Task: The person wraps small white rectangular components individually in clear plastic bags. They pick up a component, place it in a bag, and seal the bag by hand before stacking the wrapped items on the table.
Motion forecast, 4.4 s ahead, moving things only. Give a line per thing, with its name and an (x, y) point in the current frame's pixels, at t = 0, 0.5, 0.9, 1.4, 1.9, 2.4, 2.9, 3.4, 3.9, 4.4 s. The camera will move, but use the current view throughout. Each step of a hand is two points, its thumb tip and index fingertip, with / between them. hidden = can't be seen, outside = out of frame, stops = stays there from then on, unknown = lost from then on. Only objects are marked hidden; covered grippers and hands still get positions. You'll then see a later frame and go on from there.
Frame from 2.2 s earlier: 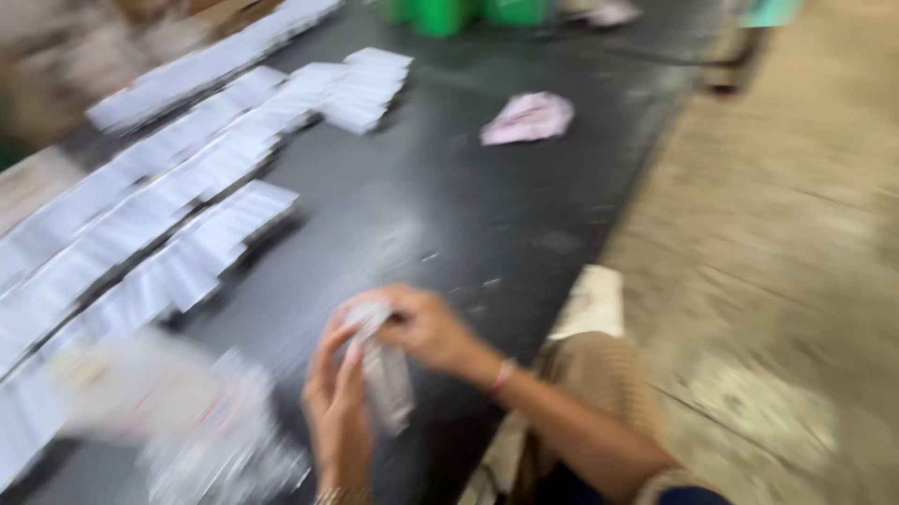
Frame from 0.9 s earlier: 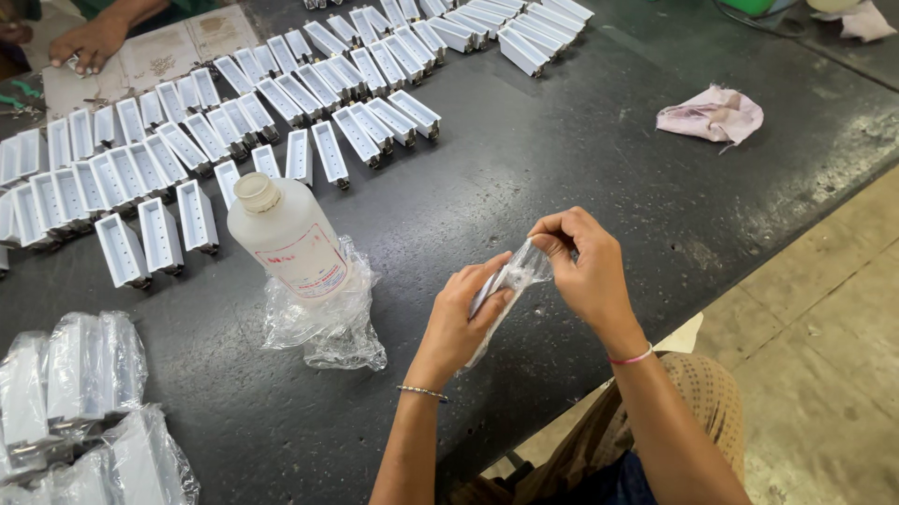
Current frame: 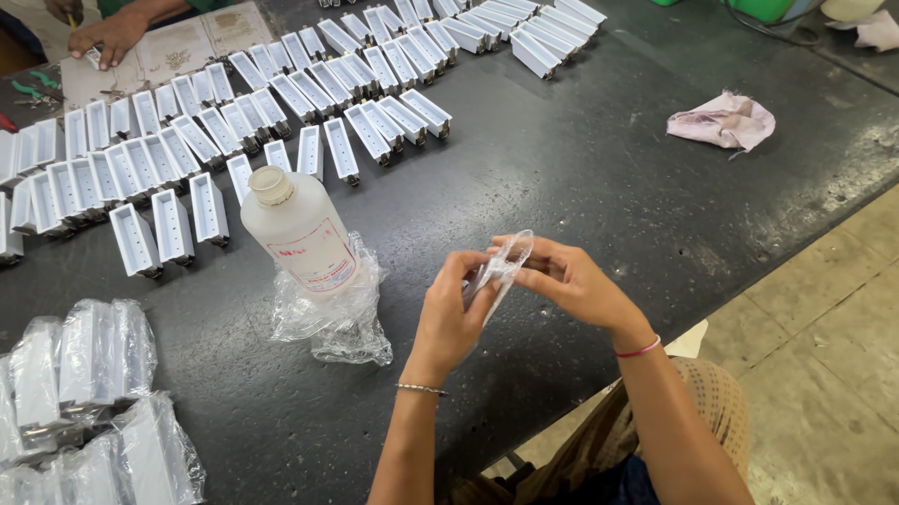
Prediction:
white component wrapped in clear plastic: (494, 281) (497, 282) (501, 281) (509, 281) (504, 290) (507, 292) (505, 295) (485, 285) (418, 309) (59, 496)
left hand: (498, 281)/(483, 259) (518, 297)/(497, 265) (528, 310)/(499, 258) (531, 303)/(519, 265) (530, 295)/(514, 268) (534, 300)/(508, 269) (533, 300)/(506, 265) (519, 283)/(476, 249) (458, 271)/(416, 254) (124, 412)/(68, 403)
right hand: (517, 276)/(500, 245) (525, 273)/(502, 250) (531, 271)/(512, 259) (522, 268)/(518, 255) (534, 268)/(511, 265) (526, 277)/(515, 262) (518, 275)/(510, 270) (524, 288)/(498, 258) (525, 259)/(497, 208) (503, 262)/(488, 245)

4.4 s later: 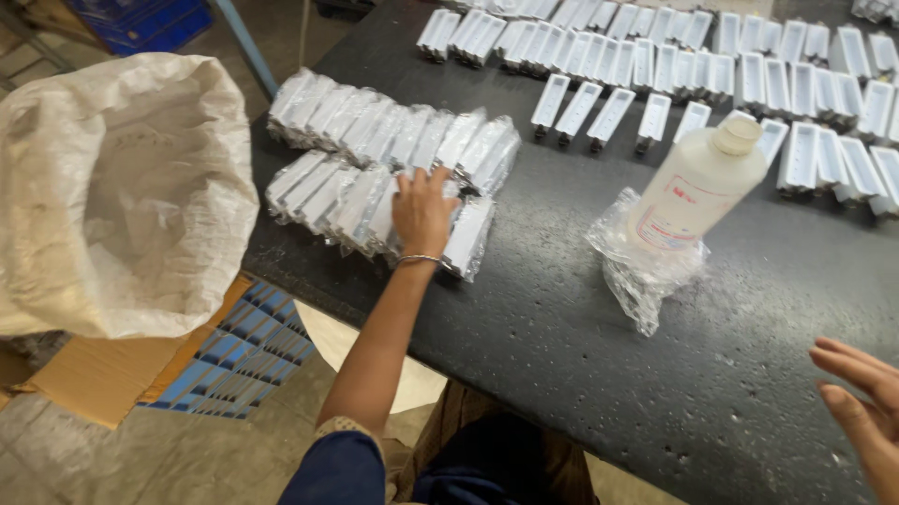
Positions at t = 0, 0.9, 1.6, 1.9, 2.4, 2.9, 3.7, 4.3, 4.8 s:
white plastic bottle with red label: (698, 187) (700, 190) (629, 156) (694, 209) (681, 209) (576, 167) (565, 166) stops
pile of clear plastic bags: (646, 264) (646, 264) (646, 264) (646, 264) (642, 282) (561, 241) (549, 230) stops
clear plastic bag: hidden hidden (688, 253) (783, 264) (777, 275) (788, 279) (735, 275) (719, 259) (736, 271)
left hand: (458, 203)/(447, 174) (714, 234)/(660, 141) (664, 195)/(593, 136) (699, 252)/(661, 171) (681, 272)/(632, 196) (586, 222)/(541, 171) (672, 217)/(684, 250) (644, 209)/(669, 229) (666, 235)/(667, 238)
right hand: (825, 381)/(819, 352) (704, 320)/(704, 302) (724, 268)/(700, 268) (817, 293)/(792, 288) (823, 294)/(798, 289) (833, 298)/(810, 290) (783, 276)/(758, 271) (793, 244)/(774, 257) (829, 259)/(801, 271)

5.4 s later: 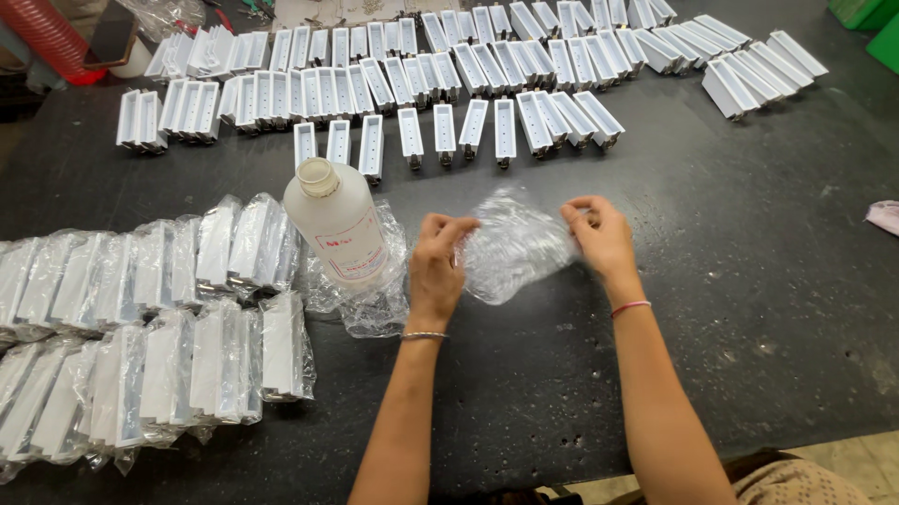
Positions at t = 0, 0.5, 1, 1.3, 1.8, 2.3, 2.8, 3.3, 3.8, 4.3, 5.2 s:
clear plastic bag: (514, 244) (456, 215) (483, 218) (529, 214) (510, 250) (493, 267) (463, 246) (467, 234) (467, 230) (468, 237) (504, 249)
white rectangular component: (504, 129) (504, 129) (504, 129) (504, 129) (504, 129) (504, 129) (504, 129) (504, 129) (521, 169) (558, 275) (505, 247)
left hand: (459, 242)/(478, 222) (439, 239)/(438, 215) (479, 249)/(483, 225) (508, 259)/(505, 248) (467, 229)/(433, 215) (439, 239)/(445, 235) (528, 256)/(501, 215) (502, 247)/(502, 230) (505, 241)/(504, 229) (514, 243)/(514, 232) (569, 260)/(570, 241)
right hand: (564, 209)/(568, 209) (489, 260)/(481, 234) (494, 247)/(488, 233) (508, 240)/(564, 186) (486, 287)/(500, 208) (524, 322)/(501, 253) (534, 294)/(516, 249) (518, 185)/(523, 156) (534, 184)/(544, 186) (605, 275)/(604, 284) (551, 270)/(542, 264)

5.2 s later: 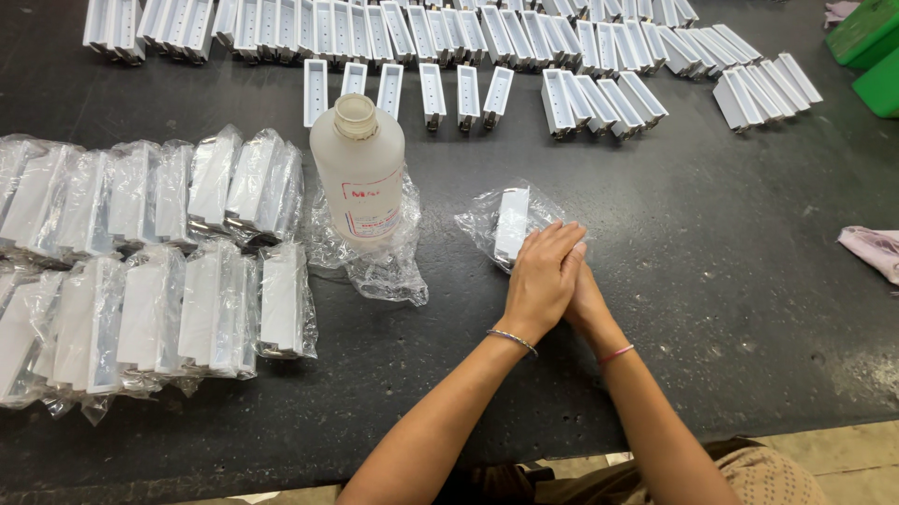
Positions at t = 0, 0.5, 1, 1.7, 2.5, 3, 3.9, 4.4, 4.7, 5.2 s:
clear plastic bag: (511, 227) (526, 240) (526, 235) (500, 282) (494, 231) (511, 222) (508, 241) (523, 236) (547, 249) (547, 247)
white rectangular component: (511, 226) (510, 226) (512, 215) (495, 290) (497, 249) (523, 244) (489, 237) (493, 231) (516, 239) (520, 242)
left hand: (582, 246)/(583, 227) (460, 218)/(477, 178) (528, 272)/(533, 260) (493, 211)/(477, 205) (499, 213)/(491, 210) (502, 200)/(495, 198) (463, 197)/(479, 194) (472, 200)/(480, 186) (496, 204)/(506, 203) (489, 197)/(494, 198)
right hand: (550, 255)/(540, 247) (617, 251)/(617, 232) (572, 238)/(564, 220) (566, 233)/(556, 228) (549, 234)/(535, 238) (528, 239)/(528, 216) (613, 221)/(593, 224) (549, 244)/(536, 221) (530, 244)/(527, 231) (534, 238)/(534, 231)

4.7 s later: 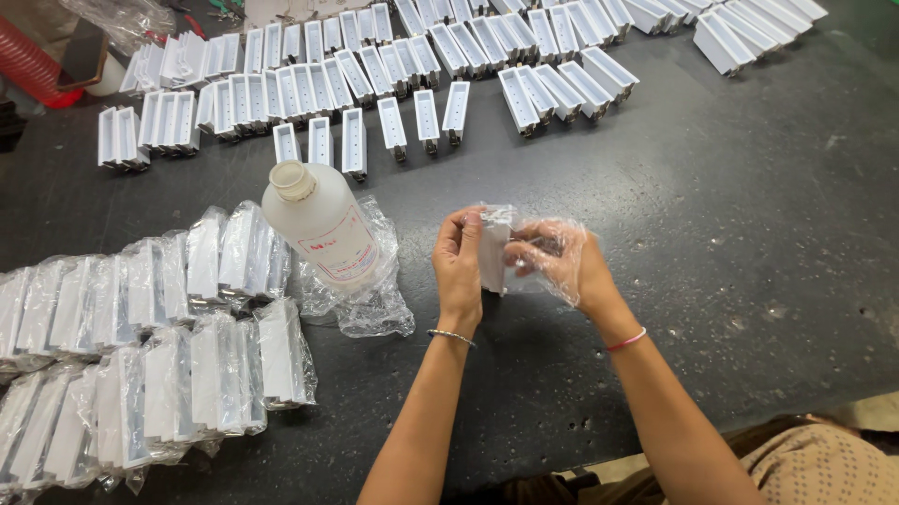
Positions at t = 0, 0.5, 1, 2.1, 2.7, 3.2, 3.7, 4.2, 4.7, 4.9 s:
clear plastic bag: (527, 252) (525, 251) (511, 252) (506, 266) (528, 263) (518, 244) (524, 255) (526, 255) stops
left hand: (470, 218)/(483, 214) (462, 213)/(471, 211) (488, 229)/(486, 214) (509, 230)/(503, 202) (493, 228)/(488, 210) (478, 222)/(473, 209) (469, 216)/(471, 213) (468, 216)/(471, 213) (512, 239)/(502, 213) (513, 241)/(502, 215)
right hand: (510, 250)/(508, 237) (511, 244)/(513, 236) (513, 254)/(502, 236) (509, 255)/(504, 216) (528, 233)/(530, 216) (536, 253)/(519, 233) (506, 260)/(506, 243) (519, 253)/(513, 239) (515, 256)/(511, 245) (508, 257)/(506, 253)

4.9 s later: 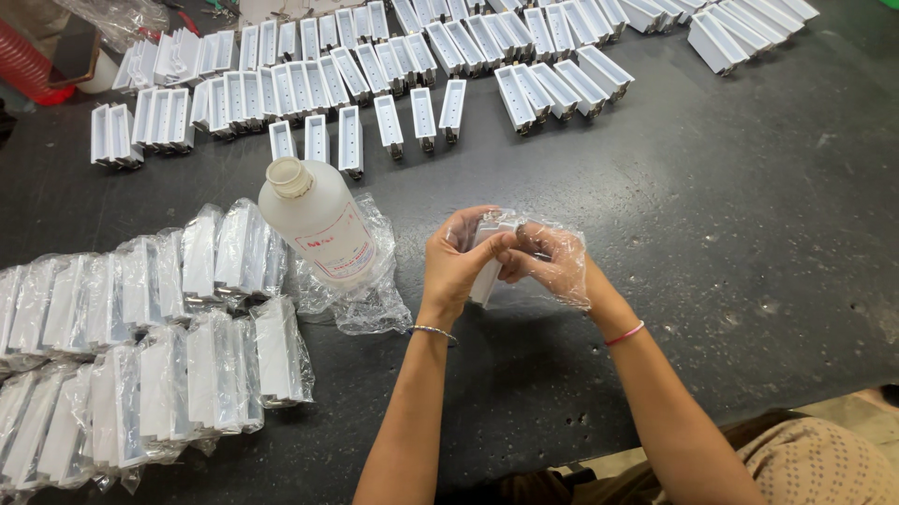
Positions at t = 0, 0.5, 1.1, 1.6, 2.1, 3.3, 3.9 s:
clear plastic bag: (528, 255) (528, 259) (507, 255) (491, 266) (506, 261) (516, 248) (515, 259)
white rectangular component: (492, 261) (487, 260) (477, 266) (482, 268) (474, 267) (500, 261) (511, 262)
left hand: (510, 238)/(498, 213) (510, 240)/(500, 220) (474, 221)/(473, 213) (491, 231)/(475, 214) (482, 226)/(468, 210) (499, 227)/(502, 209) (491, 218)/(491, 219)
right hand: (505, 254)/(503, 250) (509, 257)/(500, 246) (574, 212)/(558, 205) (509, 277)/(506, 214) (551, 244)/(538, 208) (521, 234)/(533, 212) (517, 243)/(527, 201)

